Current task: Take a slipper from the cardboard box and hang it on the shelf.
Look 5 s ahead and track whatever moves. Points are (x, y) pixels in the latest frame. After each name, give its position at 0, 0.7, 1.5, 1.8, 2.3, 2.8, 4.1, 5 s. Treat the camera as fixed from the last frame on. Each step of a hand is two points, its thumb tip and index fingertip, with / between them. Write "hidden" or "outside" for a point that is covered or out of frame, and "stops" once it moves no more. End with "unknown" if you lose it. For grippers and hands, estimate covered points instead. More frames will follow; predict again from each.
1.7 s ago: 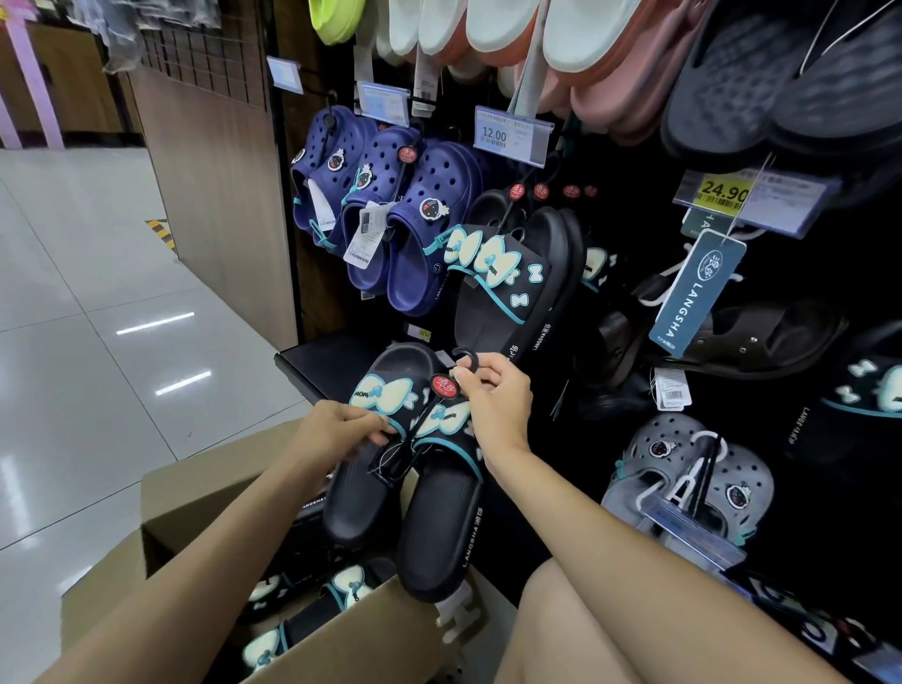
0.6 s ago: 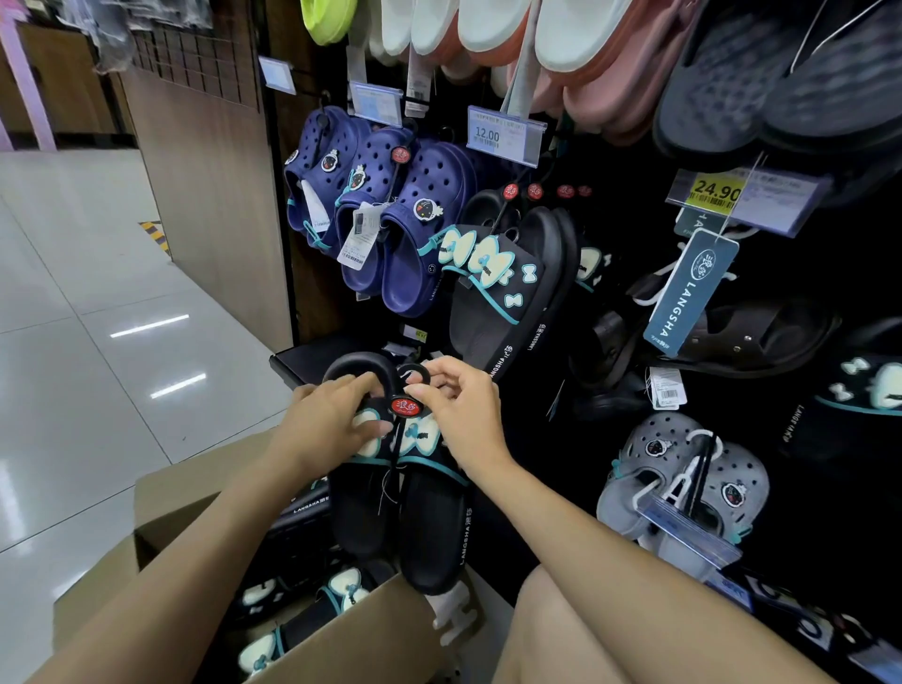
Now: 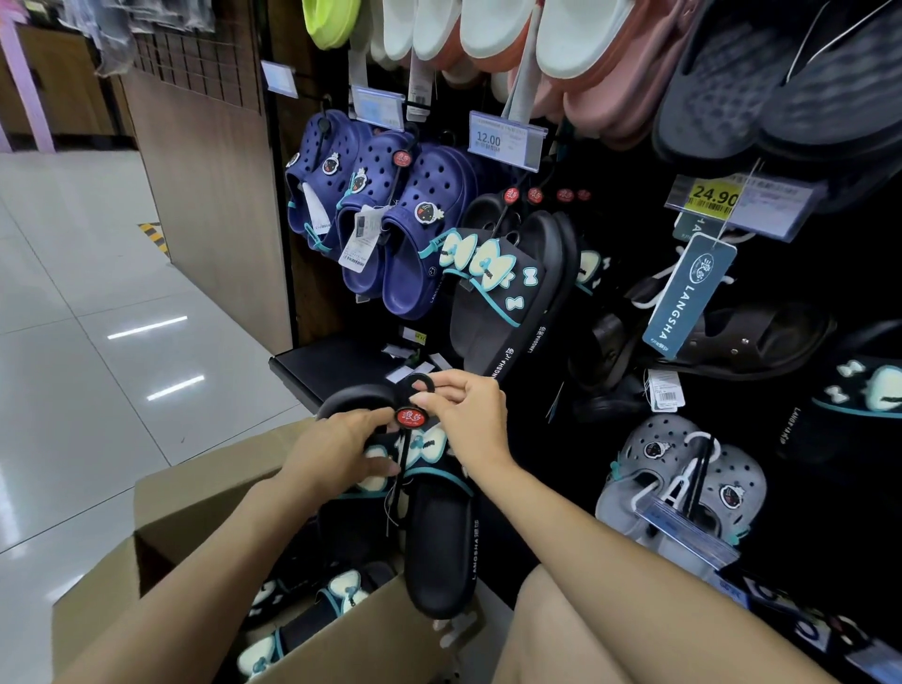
black slipper pair with white bows: (402, 487) (403, 504) (385, 498) (389, 476) (383, 467) (385, 476) (562, 463) outside
black plastic hanger with red label: (410, 419) (399, 422) (383, 424) (379, 416) (358, 413) (366, 408) (538, 351) outside
left hand: (400, 470)/(398, 428) (409, 425)/(403, 430) (397, 419)/(389, 431) (389, 416)/(383, 430) (373, 410)/(368, 422) (382, 406)/(377, 419) (520, 339)/(522, 337) (833, 370)/(818, 349)
right hand: (413, 399)/(415, 385) (402, 404)/(399, 389) (396, 438)/(417, 421) (410, 428)/(419, 408) (418, 438)/(419, 418) (420, 463)/(417, 441) (518, 363)/(539, 364) outside

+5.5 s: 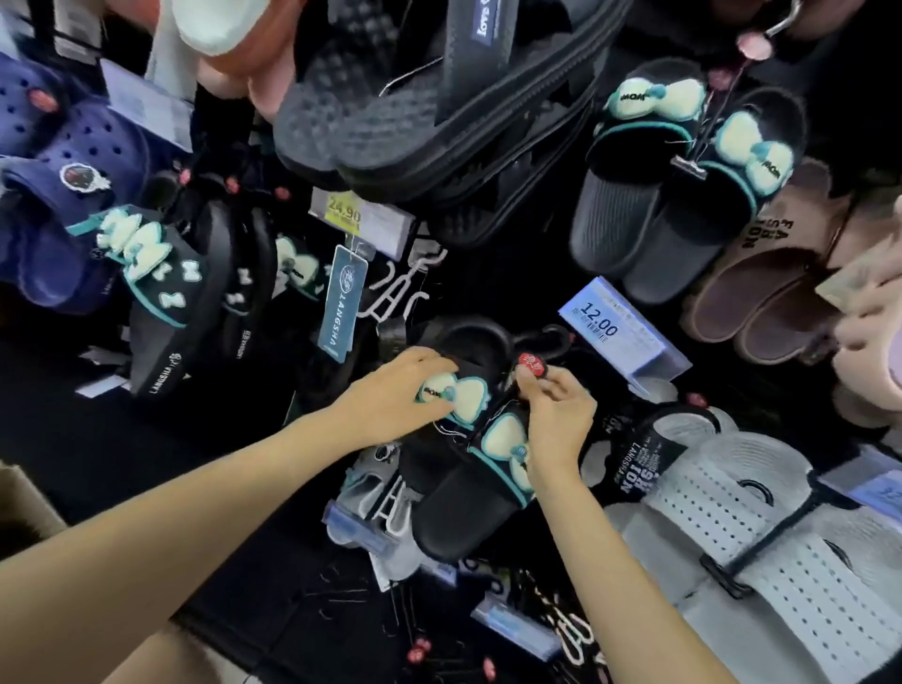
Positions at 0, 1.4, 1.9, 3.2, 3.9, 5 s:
black slipper pair with white bows: (469, 430) (487, 389) (506, 396) (490, 412) (490, 412) hidden
black plastic hanger with red label: (531, 367) (559, 341) (564, 345) hidden hidden hidden
left hand: (453, 402)/(458, 367) (487, 354)/(495, 333) (492, 377)/(498, 348) outside outside outside
right hand: (518, 368)/(524, 380) (554, 348)/(552, 354) (553, 361)/(561, 357) (78, 472)/(71, 456) outside outside

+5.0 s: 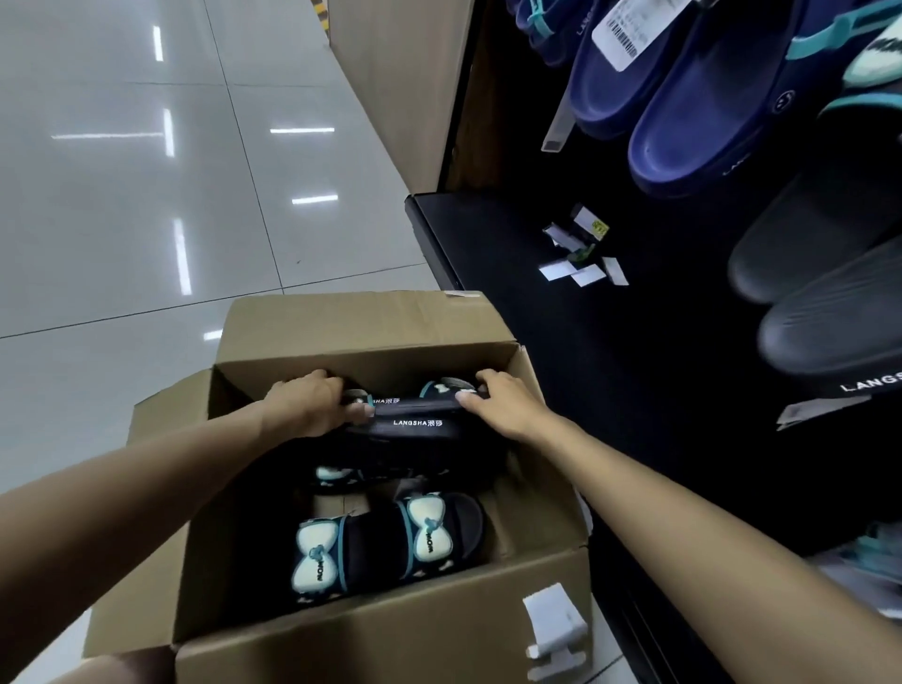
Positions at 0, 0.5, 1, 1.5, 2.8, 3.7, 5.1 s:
black slipper pair with white bows: (409, 427) (393, 471) (398, 472) (412, 451) (464, 469) (397, 545) (458, 549)
left hand: (376, 408)/(353, 393) (386, 456)/(337, 406) (384, 465)/(333, 433) (394, 420)/(340, 383) (419, 395)/(396, 299) (300, 488)/(342, 357) (523, 457)/(482, 412)
right hand: (456, 393)/(477, 378) (427, 429)/(474, 409) (419, 443)/(475, 397) (453, 417)/(530, 355) (557, 462)/(609, 408) (555, 527)/(558, 403) (533, 505)/(503, 378)

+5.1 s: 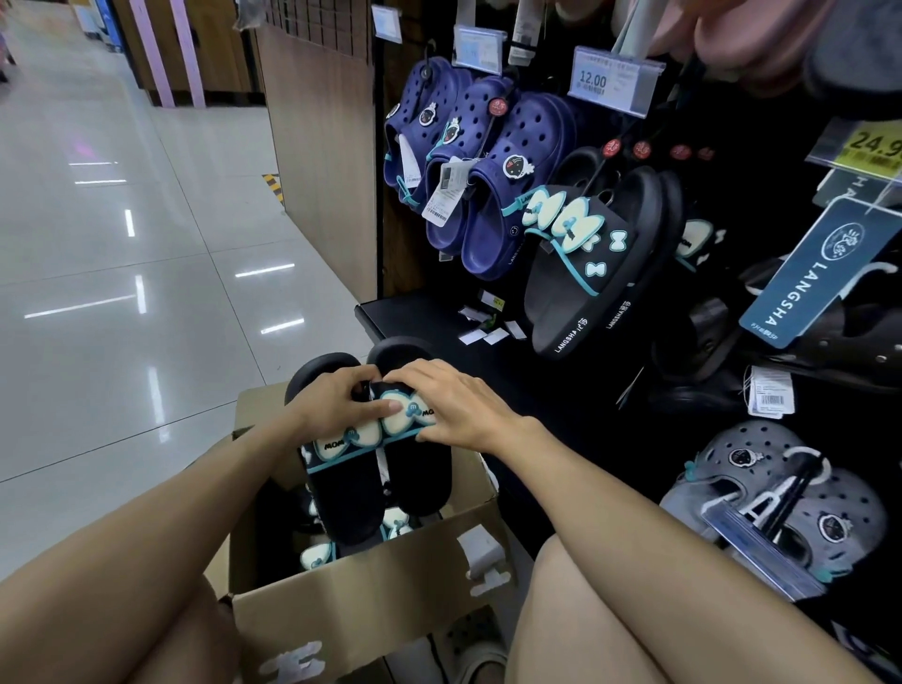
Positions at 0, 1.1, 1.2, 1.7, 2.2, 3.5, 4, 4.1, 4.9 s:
black slipper pair with white bows: (374, 440) (483, 437) (497, 447) (538, 483) (543, 506) (532, 515) (531, 512) (530, 509) (517, 492)
black plastic hanger with red label: hidden hidden hidden outside outside outside outside outside (696, 627)
left hand: (403, 404)/(387, 394) (526, 418)/(491, 411) (542, 430)/(504, 422) (557, 461)/(535, 455) (562, 484)/(538, 480) (550, 490)/(531, 485) (550, 485)/(533, 483) (548, 482)/(532, 481) (545, 463)/(527, 462)
right hand: (418, 433)/(390, 372) (603, 518)/(594, 513) (622, 548)/(611, 542) (706, 671)/(709, 652) outside outside outside outside (718, 647)/(724, 631)

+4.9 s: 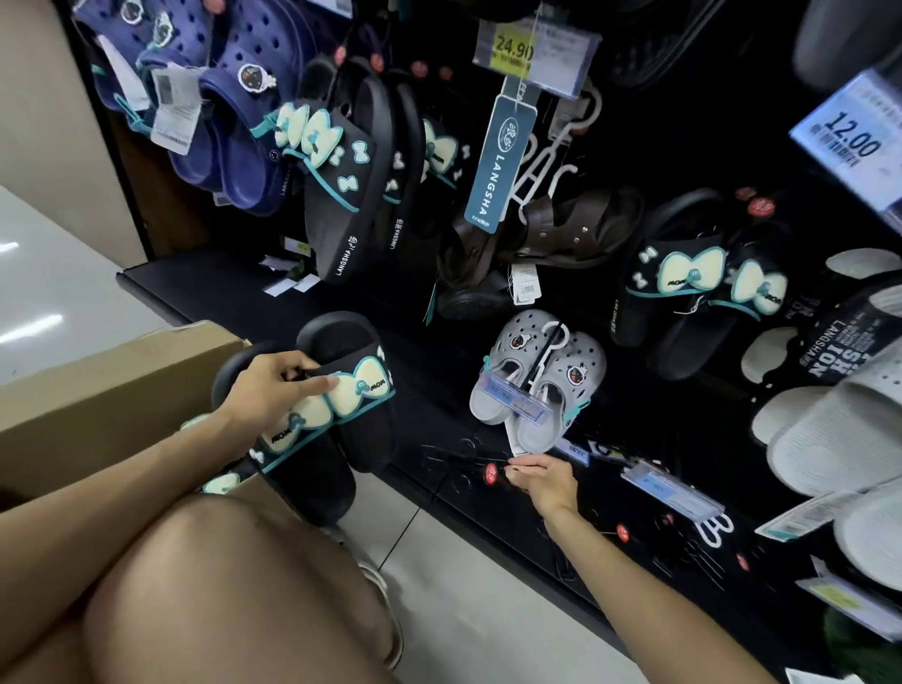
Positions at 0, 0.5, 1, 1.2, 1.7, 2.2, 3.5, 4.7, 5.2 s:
black slipper pair with white bows: (317, 412) (260, 376) (110, 321) (61, 315) outside (78, 359) (152, 406) (145, 412) (120, 410)
black plastic hanger with red label: (489, 472) (387, 411) (252, 331) (197, 327) (147, 362) (143, 373) (175, 359) (165, 345) (130, 334)
left hand: (339, 379)/(322, 383) (293, 337)/(272, 334) (145, 274)/(125, 275) (88, 265)/(67, 268) (15, 288)/outside (79, 291)/(63, 295) (134, 344)/(165, 343) (158, 333)/(168, 357) (147, 324)/(148, 351)
right hand: (506, 481)/(509, 468) (404, 411)/(405, 399) (269, 328)/(266, 319) (210, 307)/(207, 302) (154, 337)/(150, 329) (139, 337)/(132, 328) (150, 314)/(159, 304) (152, 292)/(164, 287) (140, 280)/(153, 279)

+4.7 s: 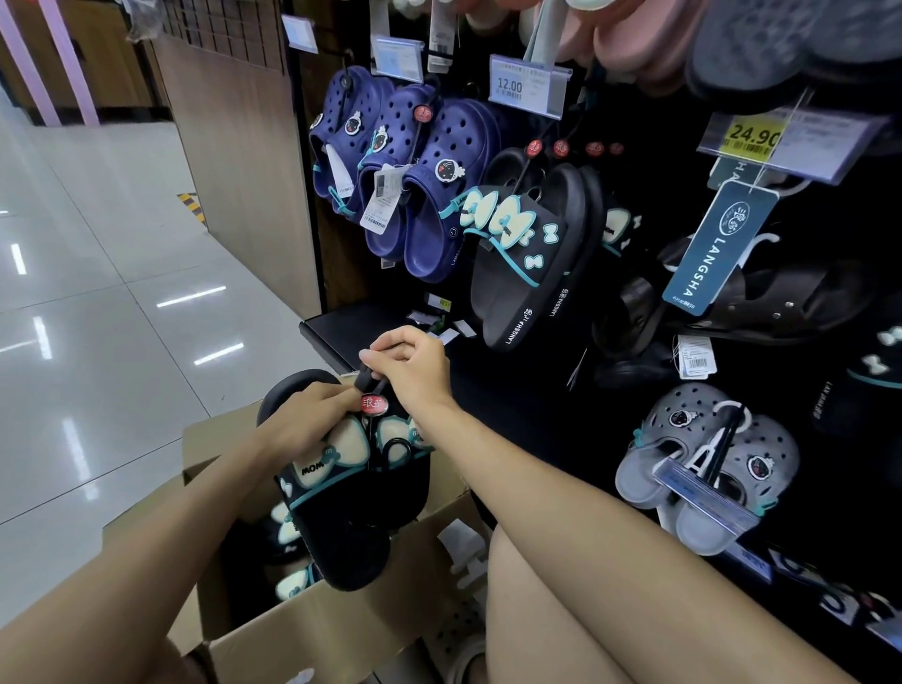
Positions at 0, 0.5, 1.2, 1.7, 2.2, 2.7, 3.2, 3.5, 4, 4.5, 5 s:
black slipper pair with white bows: (352, 465) (332, 460) (332, 467) (344, 442) (342, 441) (340, 441) (335, 438) (331, 432) (348, 444) (334, 449) (354, 448)
black plastic hanger with red label: (374, 406) (350, 395) (344, 404) (339, 385) (343, 399) (339, 399) (333, 385) (331, 380) (333, 376) (332, 380) (358, 382)
left hand: (373, 397)/(368, 415) (359, 385)/(356, 408) (354, 397)/(351, 421) (349, 378)/(348, 399) (350, 392)/(335, 421) (347, 390)/(326, 422) (339, 374)/(323, 401) (339, 368)/(323, 388) (340, 370)/(323, 390) (338, 372)/(329, 385) (366, 386)/(355, 392)
right hand: (366, 358)/(376, 354) (360, 348)/(370, 347) (364, 409)/(374, 407) (383, 379)/(395, 391) (387, 366)/(396, 376) (375, 371)/(384, 381) (374, 378)/(386, 393) (376, 376)/(386, 388) (356, 396)/(379, 405) (355, 407)/(368, 408) (357, 369)/(360, 371)

